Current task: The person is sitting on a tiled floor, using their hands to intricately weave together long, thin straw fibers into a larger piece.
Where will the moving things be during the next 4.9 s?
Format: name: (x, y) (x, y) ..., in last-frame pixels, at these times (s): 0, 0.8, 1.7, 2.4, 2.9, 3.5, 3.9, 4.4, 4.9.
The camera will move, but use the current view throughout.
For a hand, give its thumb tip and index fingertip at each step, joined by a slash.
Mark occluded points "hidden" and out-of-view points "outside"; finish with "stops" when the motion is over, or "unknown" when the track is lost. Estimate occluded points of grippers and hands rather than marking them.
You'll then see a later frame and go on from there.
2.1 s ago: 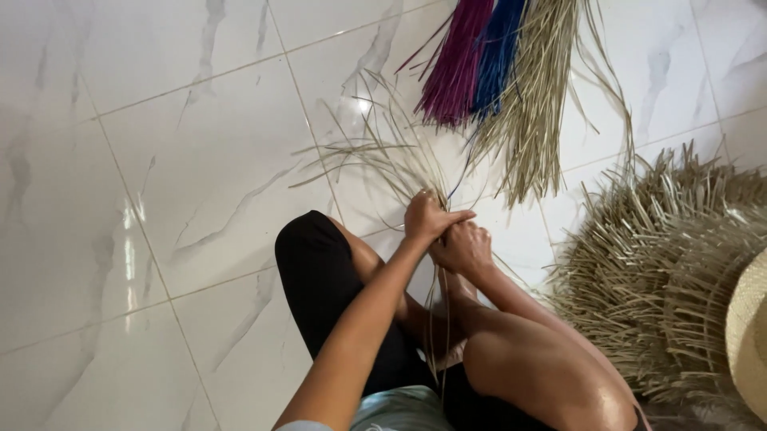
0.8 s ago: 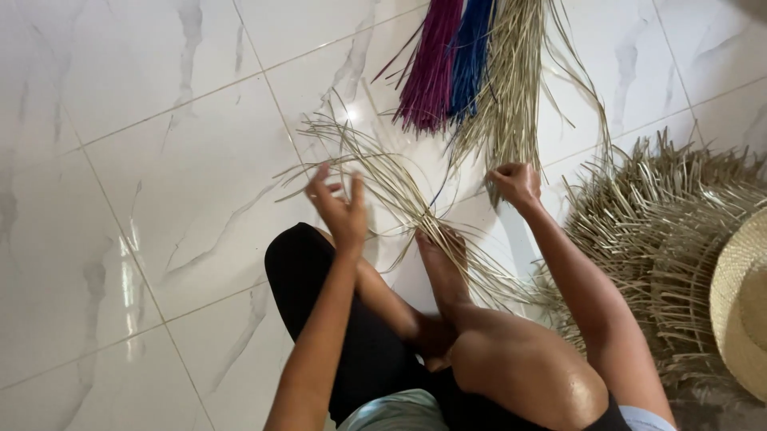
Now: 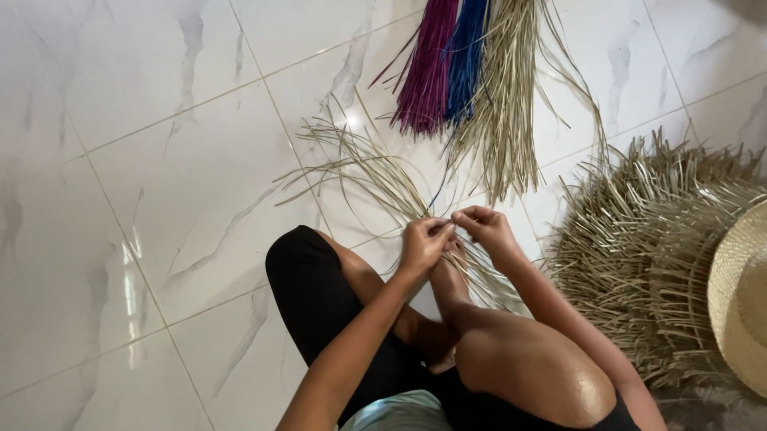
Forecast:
single straw strand: (451, 219) (415, 226) hidden (410, 214) (423, 179) (450, 198) (438, 192) (411, 181) (402, 174)
left hand: (454, 228)/(452, 225) (399, 245)/(399, 243) (96, 212)/(85, 198) (401, 220)/(403, 218) (303, 215)/(305, 212) (423, 208)/(421, 205) (430, 222)/(429, 217) (334, 206)/(333, 206) (303, 209)/(303, 209)
right hand: (457, 217)/(459, 216) (434, 217)/(437, 213) (570, 163)/(568, 168) (413, 216)/(416, 213) (527, 167)/(528, 167) (462, 172)/(460, 171) (453, 176)/(456, 175) (535, 152)/(537, 147) (536, 149)/(532, 138)

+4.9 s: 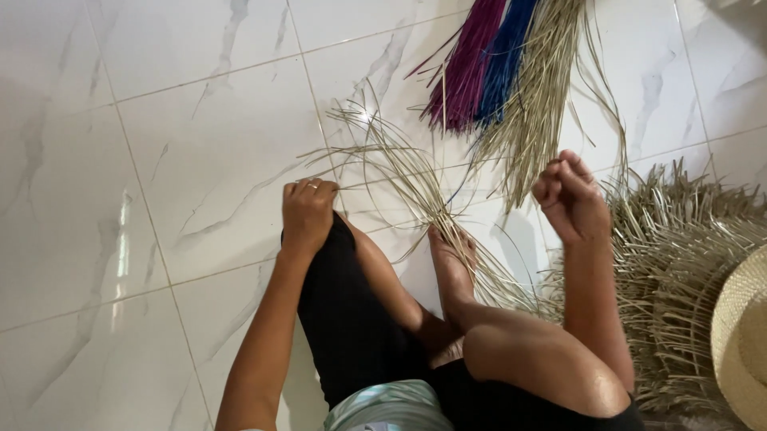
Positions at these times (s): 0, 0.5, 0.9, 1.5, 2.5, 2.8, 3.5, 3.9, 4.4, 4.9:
single straw strand: (437, 170) (403, 223) (436, 219) hidden hidden hidden hidden hidden hidden hidden
left hand: (335, 190)/(335, 189) (348, 184)/(343, 185) (429, 229)/(431, 225) (429, 222)/(431, 221) (437, 223)/(437, 220) (436, 224)/(437, 221) (436, 220)/(437, 219) (437, 218)/(437, 216) stops
right hand: (571, 164)/(569, 154) (455, 213)/(458, 210) (441, 220)/(447, 217) (442, 220)/(448, 217) (450, 224)/(452, 217) (446, 223)/(446, 217) (439, 220)/(445, 217) (444, 218)/(447, 216) (447, 213)/(448, 207) (450, 214)/(454, 214)

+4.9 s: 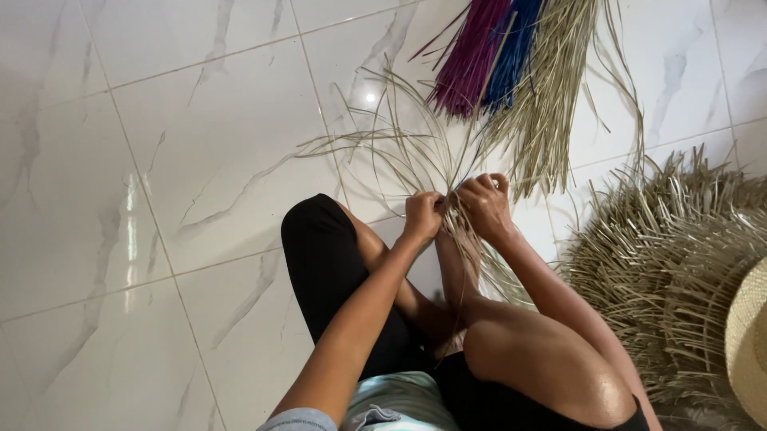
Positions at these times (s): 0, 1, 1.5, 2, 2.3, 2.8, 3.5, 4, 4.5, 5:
single straw strand: hidden hidden hidden hidden hidden hidden hidden (501, 136) (648, 70) (468, 217)
left hand: (446, 204)/(445, 204) (453, 205)/(441, 208) (419, 127)/(408, 132) (318, 90)/(299, 104) (348, 101)/(326, 97) (455, 160)/(448, 152) (470, 175)/(466, 168) (466, 180)/(475, 156) (435, 129)/(426, 86) (463, 222)/(463, 223)
right hand: (452, 200)/(457, 199) (439, 232)/(465, 227) (498, 276)/(502, 266) (559, 181)/(555, 173) (514, 127)/(515, 124) (503, 125)/(506, 133) (505, 101)/(509, 84) (511, 158)/(512, 166) (674, 119)/(675, 120) (487, 217)/(490, 214)

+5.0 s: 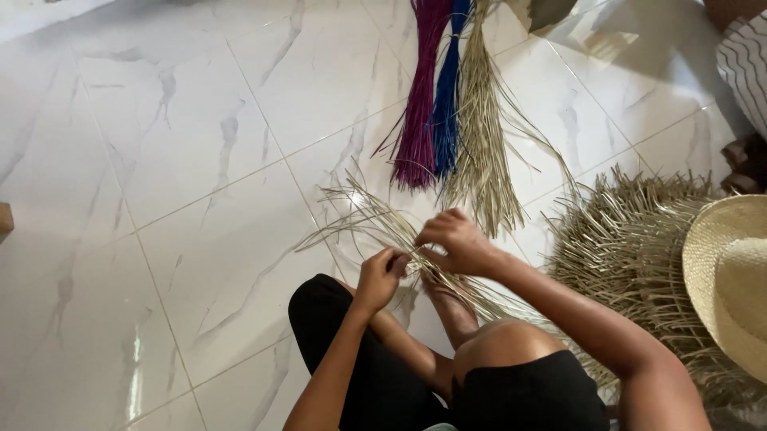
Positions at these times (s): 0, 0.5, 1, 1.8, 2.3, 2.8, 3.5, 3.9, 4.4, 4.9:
partly woven straw piece: (422, 259) (422, 259) (422, 259) (422, 259) (422, 259) (422, 259) (422, 259) (422, 259) (409, 267) (409, 272)
single straw strand: (411, 253) (382, 270) (389, 226) (382, 205) (400, 231) (429, 185) (412, 246) (397, 251) (428, 239) (409, 269)
left hand: (410, 259)/(411, 261) (376, 273)/(379, 278) (312, 283)/(314, 274) (322, 235)/(324, 235) (392, 245)/(392, 250) (269, 243)/(266, 236) (373, 244)/(374, 243) (369, 245)/(362, 226) (406, 267)/(403, 266) (406, 274)/(405, 271)
right hand: (424, 249)/(426, 245) (384, 265)/(382, 265) (439, 189)/(441, 188) (433, 187)/(432, 189) (408, 222)/(414, 222) (510, 170)/(513, 175) (458, 192)/(454, 205) (418, 229)/(419, 231) (462, 216)/(462, 217) (413, 263)/(418, 260)

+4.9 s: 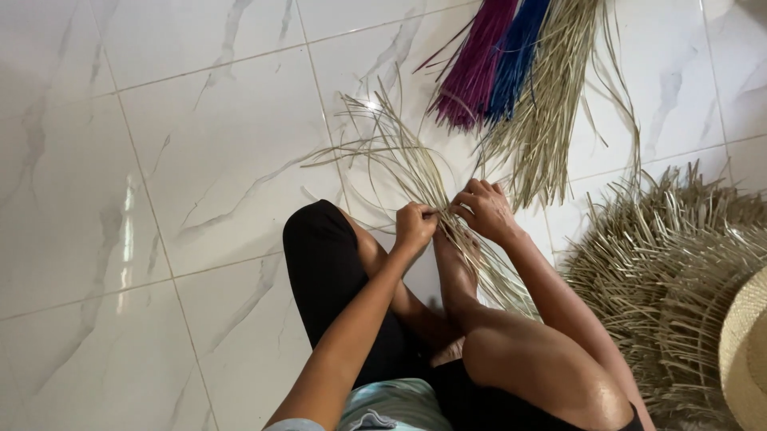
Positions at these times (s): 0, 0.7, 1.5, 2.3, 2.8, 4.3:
left hand: (439, 217)/(438, 213) (438, 214)/(438, 210) (439, 213)/(440, 211) (442, 208)/(442, 207) (444, 214)/(443, 214) (423, 161)/(415, 171)
right hand: (452, 208)/(458, 206) (449, 212)/(456, 209) (442, 211)/(449, 207) (448, 209)/(453, 206) (450, 205)/(450, 200) (499, 288)/(504, 278)

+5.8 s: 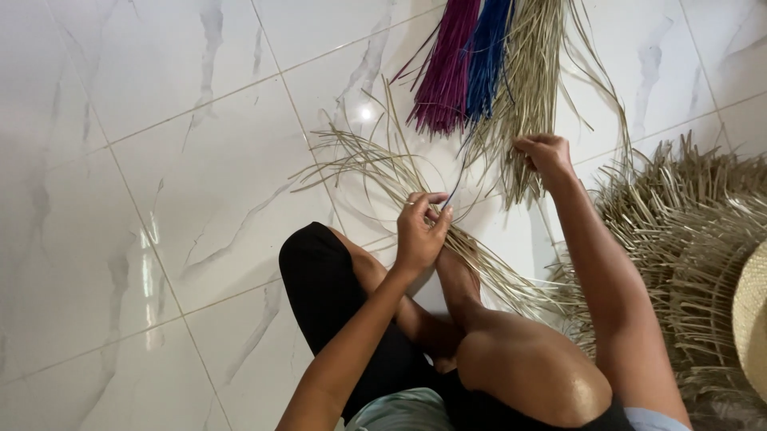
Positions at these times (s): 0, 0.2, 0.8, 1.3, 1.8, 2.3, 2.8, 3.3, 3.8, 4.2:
single straw strand: (508, 153) (476, 201) (421, 229) (433, 218) (458, 175) (446, 197) (434, 220) (431, 220) (456, 163) (464, 205)
left hand: (452, 210)/(447, 197) (465, 215)/(464, 205) (417, 237)/(419, 236) (418, 236)/(419, 234) (255, 215)/(255, 209) (275, 144)/(286, 133) (424, 228)/(426, 224) (423, 228)/(425, 229) (278, 198)/(283, 195) (451, 205)/(449, 202)
right hand: (518, 144)/(521, 147) (493, 185)/(490, 185) (424, 235)/(423, 228) (456, 205)/(456, 204) (569, 155)/(571, 160) (532, 155)/(539, 153) (440, 216)/(456, 221) (443, 208)/(445, 208) (594, 143)/(594, 157) (479, 181)/(482, 177)

